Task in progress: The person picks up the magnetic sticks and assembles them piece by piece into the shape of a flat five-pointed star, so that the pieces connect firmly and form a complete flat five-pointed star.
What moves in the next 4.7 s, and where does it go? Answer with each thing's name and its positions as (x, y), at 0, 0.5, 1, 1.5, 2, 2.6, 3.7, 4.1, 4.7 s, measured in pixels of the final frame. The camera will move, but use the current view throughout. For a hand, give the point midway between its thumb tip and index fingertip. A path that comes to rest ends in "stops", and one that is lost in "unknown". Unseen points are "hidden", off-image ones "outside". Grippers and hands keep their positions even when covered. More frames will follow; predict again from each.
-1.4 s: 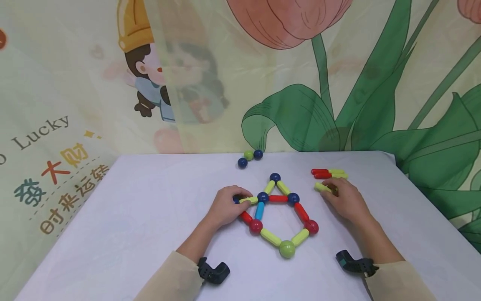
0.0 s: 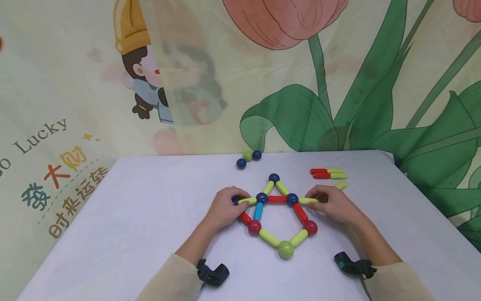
lime green magnetic stick: (341, 186) (341, 185) (340, 185) (339, 187) (332, 186) (328, 184) (322, 206) (320, 211) (317, 213)
right hand: (305, 203) (318, 187) (334, 181) (338, 187) (334, 189) (328, 185) (321, 204) (319, 209) (320, 209)

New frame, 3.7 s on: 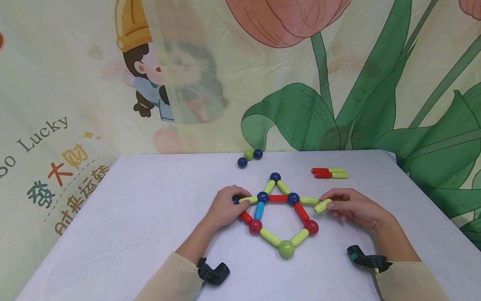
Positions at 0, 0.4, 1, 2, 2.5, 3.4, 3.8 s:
lime green magnetic stick: (323, 206) (322, 211) (318, 213) (316, 212) stops
right hand: (322, 204) (320, 209) (321, 208) (319, 208) (319, 209) (294, 161) (275, 153)

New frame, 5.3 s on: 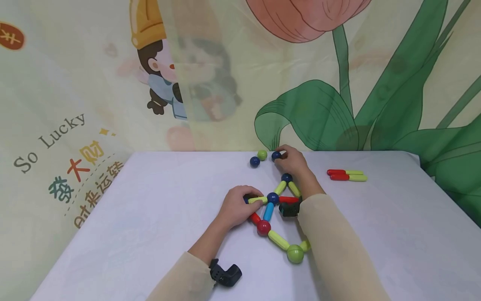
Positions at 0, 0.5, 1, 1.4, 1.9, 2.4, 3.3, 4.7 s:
dark blue magnetic ball: (277, 156) (281, 148) (279, 151) (281, 155) (289, 158) (305, 164) (337, 189) (340, 208)
right hand: (276, 155) (280, 147) (280, 150) (281, 153) (290, 157) (305, 162) (334, 191) (337, 209)

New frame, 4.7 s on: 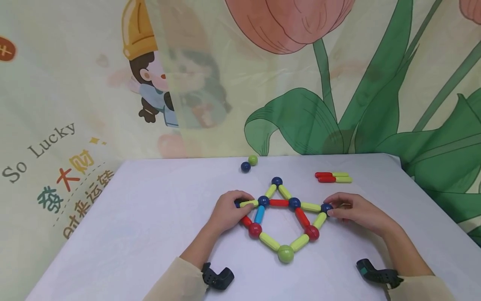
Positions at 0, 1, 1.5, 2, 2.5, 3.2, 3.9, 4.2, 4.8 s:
lime green magnetic stick: (310, 207) (305, 193) (300, 190) (297, 189) (290, 188) (275, 186) stops
lime green magnetic stick: (320, 221) (317, 202) (314, 197) (310, 194) (304, 193) (289, 187) stops
dark blue magnetic ball: (327, 208) (318, 191) (311, 186) (307, 183) (299, 181) (281, 178) stops
right hand: (325, 209) (324, 207) (316, 208) (314, 208) (313, 207) (306, 209) (332, 183) (329, 183) (324, 182)

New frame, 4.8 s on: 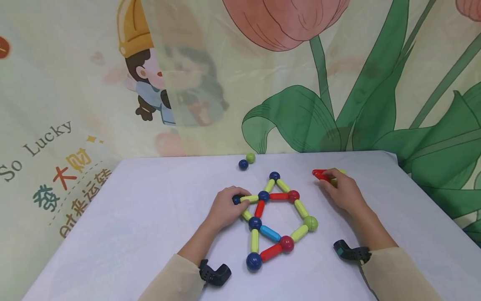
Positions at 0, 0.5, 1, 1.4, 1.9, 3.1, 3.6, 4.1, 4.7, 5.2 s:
red magnetic stick: (323, 177) (317, 185) (311, 196) stops
lime green magnetic stick: (334, 181) (332, 180) (330, 178) (330, 178) (330, 178) (333, 184) (331, 183) (330, 176) (329, 191) (325, 205)
right hand: (321, 179) (315, 189) (309, 200) (307, 202) (308, 201) (331, 185) (331, 184) (330, 176) (329, 187) (324, 202)

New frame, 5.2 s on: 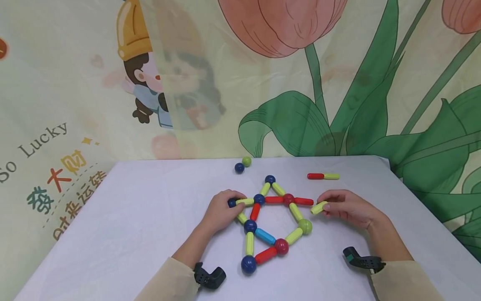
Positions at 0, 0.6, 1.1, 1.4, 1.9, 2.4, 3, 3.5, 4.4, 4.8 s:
dark blue magnetic ball: (239, 168) (239, 168) (239, 168) (239, 168) (239, 168) (239, 168) (239, 168) (239, 168) (247, 161) (256, 154)
right hand: (318, 205) (315, 214) (315, 211) (317, 205) (311, 177) (272, 162) (249, 166) (242, 169) (246, 162) (256, 153)

